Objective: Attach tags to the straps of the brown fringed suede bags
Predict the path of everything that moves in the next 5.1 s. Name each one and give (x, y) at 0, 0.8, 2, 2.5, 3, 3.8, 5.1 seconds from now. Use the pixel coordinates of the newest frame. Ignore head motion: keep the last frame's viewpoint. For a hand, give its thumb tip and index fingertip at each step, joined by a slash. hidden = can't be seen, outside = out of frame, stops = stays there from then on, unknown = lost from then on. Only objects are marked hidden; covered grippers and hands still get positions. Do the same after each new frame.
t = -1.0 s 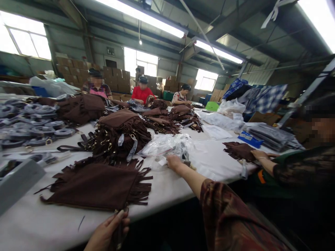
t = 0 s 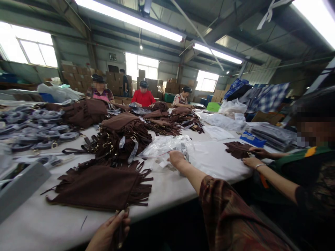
brown fringed suede bag with strap: (99, 186) (99, 187) hidden (99, 188) (98, 188) (107, 190) (108, 191)
small clear plastic sleeve: hidden hidden hidden hidden (173, 143) (131, 235) (134, 239)

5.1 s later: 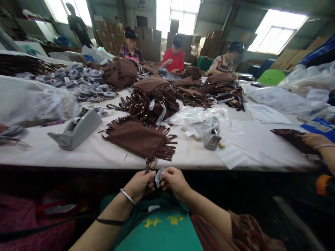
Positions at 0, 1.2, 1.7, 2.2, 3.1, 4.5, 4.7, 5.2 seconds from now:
small clear plastic sleeve: (159, 178) (162, 184) (160, 191) (158, 191) (158, 193) (157, 192) (157, 191) (157, 187)
left hand: (157, 171)/(153, 178) (151, 170)/(154, 174) (154, 171)/(154, 173) (153, 170)/(154, 168) (155, 168)/(151, 176) stops
right hand: (161, 172)/(163, 175) (162, 180)/(161, 181) (159, 186)/(162, 186) (158, 186)/(160, 185) (157, 188)/(160, 187) (155, 187)/(158, 186) (154, 186)/(157, 184) (152, 180)/(154, 179)

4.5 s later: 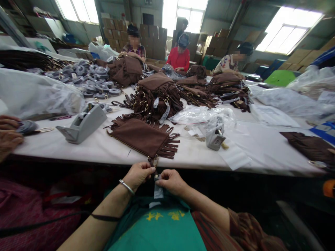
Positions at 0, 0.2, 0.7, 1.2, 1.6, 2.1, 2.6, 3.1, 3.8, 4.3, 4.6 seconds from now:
small clear plastic sleeve: (159, 188) (159, 187) (159, 183) (156, 179) (153, 176) (148, 174) (146, 171) (145, 169) (145, 165) (140, 165) (140, 166)
left hand: (157, 168)/(153, 171) (156, 168)/(153, 171) (155, 168)/(152, 171) (154, 167)/(151, 171) (151, 168)/(149, 171) (148, 167)/(145, 171) (146, 165)/(144, 169) (145, 161)/(144, 166) (147, 164)/(145, 168) (143, 166)/(144, 172) (143, 170)/(144, 168)
right hand: (157, 184)/(160, 182) (156, 182)/(159, 181) (154, 176)/(156, 176) (152, 168)/(154, 169) (149, 164)/(151, 165) (148, 173)/(151, 178) (145, 171)/(149, 180) (145, 170)/(148, 179) (154, 165)/(150, 165) (145, 166)/(145, 165) (144, 166)/(139, 164)

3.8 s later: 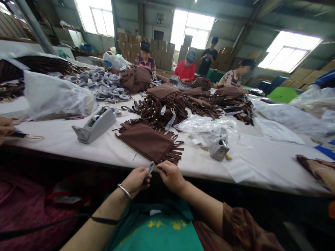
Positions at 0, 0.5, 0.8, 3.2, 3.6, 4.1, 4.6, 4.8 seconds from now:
left hand: (152, 168)/(150, 172) (148, 170)/(149, 176) (148, 174)/(149, 173) (153, 171)/(149, 175) (151, 172)/(150, 180) (146, 174)/(148, 179) (143, 177)/(147, 170) (147, 174)/(148, 178)
right hand: (159, 170)/(156, 169) (150, 170)/(150, 169) (150, 170)/(145, 168) (222, 151)/(220, 153) (189, 168)/(191, 174) (148, 173)/(152, 179) (149, 175)/(151, 180) (151, 178)/(149, 182)

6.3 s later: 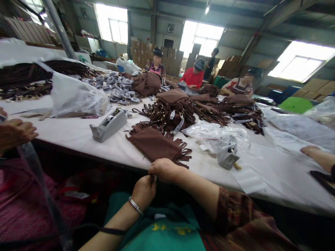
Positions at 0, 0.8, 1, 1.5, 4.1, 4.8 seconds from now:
brown fringed suede bag with strap: (157, 146) (159, 147) (160, 146) (159, 147) hidden (157, 137)
small clear plastic sleeve: hidden hidden hidden hidden (207, 124) (171, 185)
left hand: (155, 178)/(156, 184) (154, 176)/(155, 180) (153, 174)/(153, 179) (161, 182)/(162, 182) unknown
right hand: (156, 176)/(152, 177) (160, 176)/(158, 175) (153, 176)/(156, 175) (160, 186)/(160, 177) (206, 127)/(204, 128) (178, 191)/(170, 187)

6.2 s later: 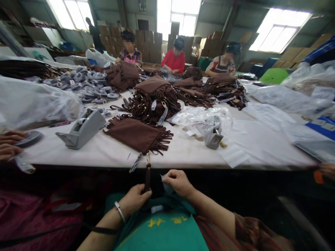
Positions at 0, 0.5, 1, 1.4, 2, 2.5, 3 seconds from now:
small clear plastic sleeve: (167, 184) (161, 186) (161, 190) (160, 189) (161, 192) (160, 193) (160, 196)
left hand: (154, 192)/(152, 195) (155, 174)/(153, 172) (156, 172)/(154, 172) (156, 173)/(155, 172) (157, 175)/(156, 174) (159, 178)/(157, 178) (156, 179)/(155, 177)
right hand: (163, 179)/(166, 182) (161, 186)/(164, 189) (159, 189)/(160, 190) (158, 188)/(157, 186) (158, 189)/(156, 184) (159, 188)/(159, 185) (158, 191)/(159, 185)

